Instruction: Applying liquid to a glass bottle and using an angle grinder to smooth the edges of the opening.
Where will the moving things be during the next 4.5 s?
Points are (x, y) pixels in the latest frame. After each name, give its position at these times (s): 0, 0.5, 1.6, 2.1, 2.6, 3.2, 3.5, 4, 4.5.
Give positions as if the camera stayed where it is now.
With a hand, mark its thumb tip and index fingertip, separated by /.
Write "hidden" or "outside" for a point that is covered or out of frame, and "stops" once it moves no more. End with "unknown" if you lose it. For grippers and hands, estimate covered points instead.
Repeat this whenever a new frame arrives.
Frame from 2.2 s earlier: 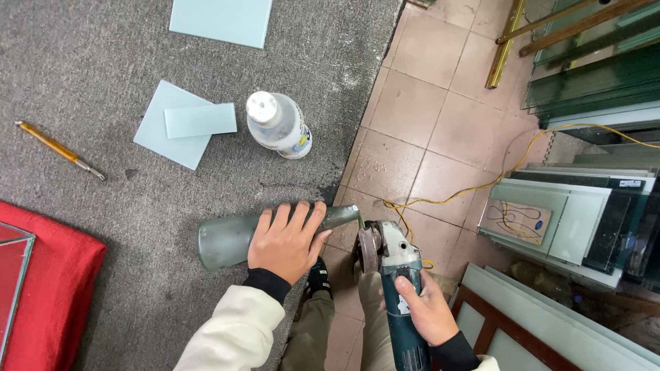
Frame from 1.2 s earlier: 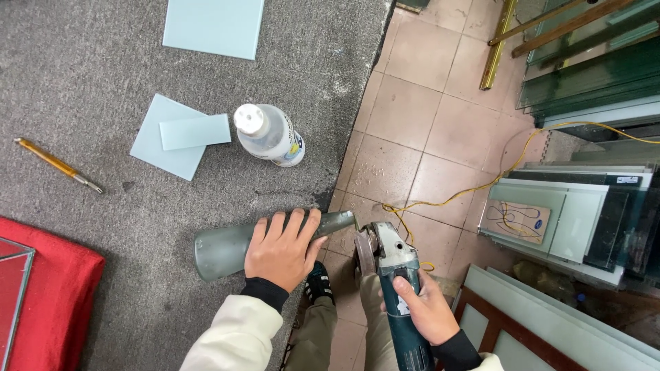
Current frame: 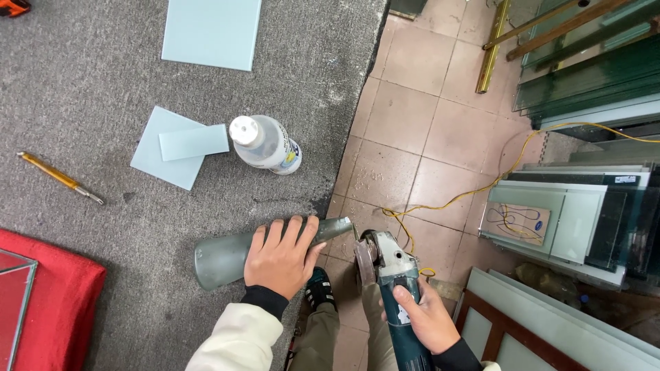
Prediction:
frosted glass bottle: (239, 256) (240, 257) (239, 258) (233, 250) (233, 240) stops
teal angle grinder with green disc: (398, 294) (397, 292) (397, 298) (414, 303) (414, 309) (391, 290) stops
right hand: (397, 285)/(390, 286) (395, 285)/(387, 282) (395, 291)/(388, 290) (414, 294)/(401, 298) (416, 300)/(400, 304) (390, 281)/(380, 281) (390, 285)/(379, 282) stops

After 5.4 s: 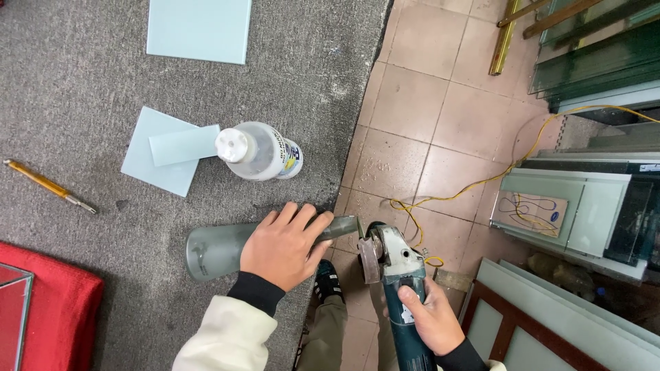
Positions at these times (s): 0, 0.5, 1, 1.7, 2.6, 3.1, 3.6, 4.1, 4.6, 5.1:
frosted glass bottle: (233, 247) (234, 248) (234, 248) (234, 248) (235, 249) (244, 258) stops
left hand: (327, 241)/(326, 216) (327, 242)/(326, 216) (329, 241)/(326, 216) (328, 241)/(326, 216) (326, 243)/(323, 216) (331, 246)/(322, 227) (331, 247)/(326, 232) stops
right hand: (401, 286)/(393, 285) (400, 288)/(391, 280) (402, 294)/(393, 292) (399, 289)/(391, 286) (397, 285)/(392, 258) (401, 294)/(397, 264) (394, 290)/(387, 268) (402, 291)/(393, 288) (400, 293)/(390, 288) (402, 293)/(393, 281)

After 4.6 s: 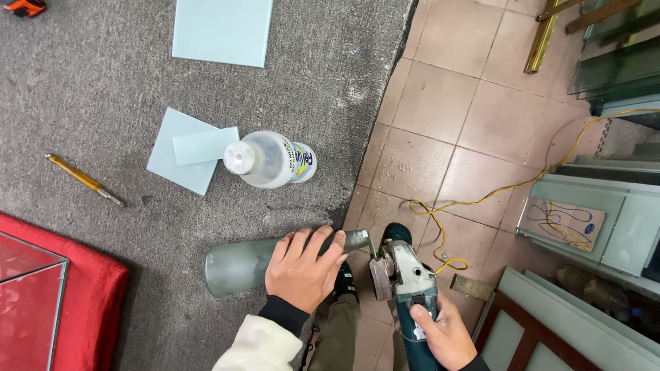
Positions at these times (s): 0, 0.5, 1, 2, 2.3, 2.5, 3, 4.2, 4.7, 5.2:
right hand: (412, 302)/(402, 295) (414, 303)/(406, 288) (410, 301)/(403, 288) (409, 302)/(403, 287) (410, 304)/(405, 286) (410, 307)/(404, 293) (410, 301)/(404, 287) stops

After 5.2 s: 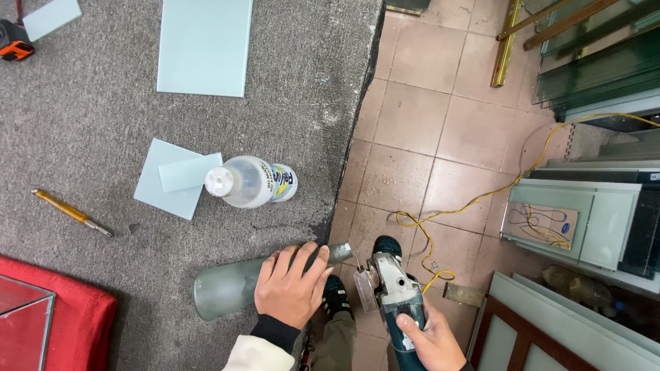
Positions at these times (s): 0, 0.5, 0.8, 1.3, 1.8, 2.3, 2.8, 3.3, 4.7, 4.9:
frosted glass bottle: (246, 283) (246, 283) (246, 284) (246, 285) (247, 283) (247, 283) (248, 284) (247, 285) (237, 266) (237, 267)
left hand: (328, 265)/(324, 251) (325, 265)/(323, 251) (327, 265)/(324, 251) (330, 268)/(324, 251) (328, 266)/(323, 251) (328, 265)/(323, 251) (329, 267)/(323, 251) (328, 267)/(322, 251) (327, 254)/(322, 233) (328, 253)/(322, 234)
right hand: (399, 312)/(394, 295) (396, 309)/(393, 291) (398, 312)/(397, 289) (399, 307)/(391, 298) (395, 307)/(392, 278) (396, 312)/(387, 292) (398, 309)/(390, 298) stops

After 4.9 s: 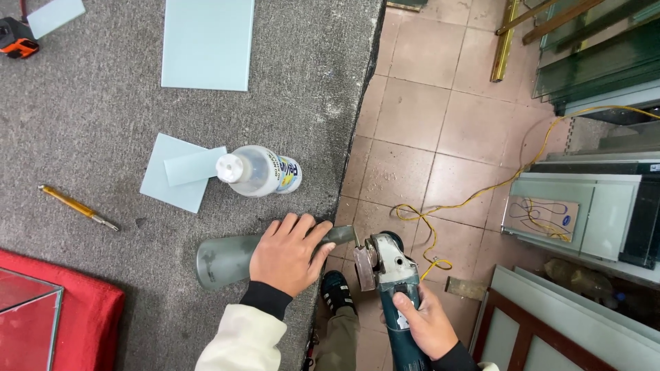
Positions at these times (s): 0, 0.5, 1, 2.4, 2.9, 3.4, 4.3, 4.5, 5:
frosted glass bottle: (242, 258) (243, 257) (242, 257) (240, 250) (240, 249) (244, 259) (252, 270) stops

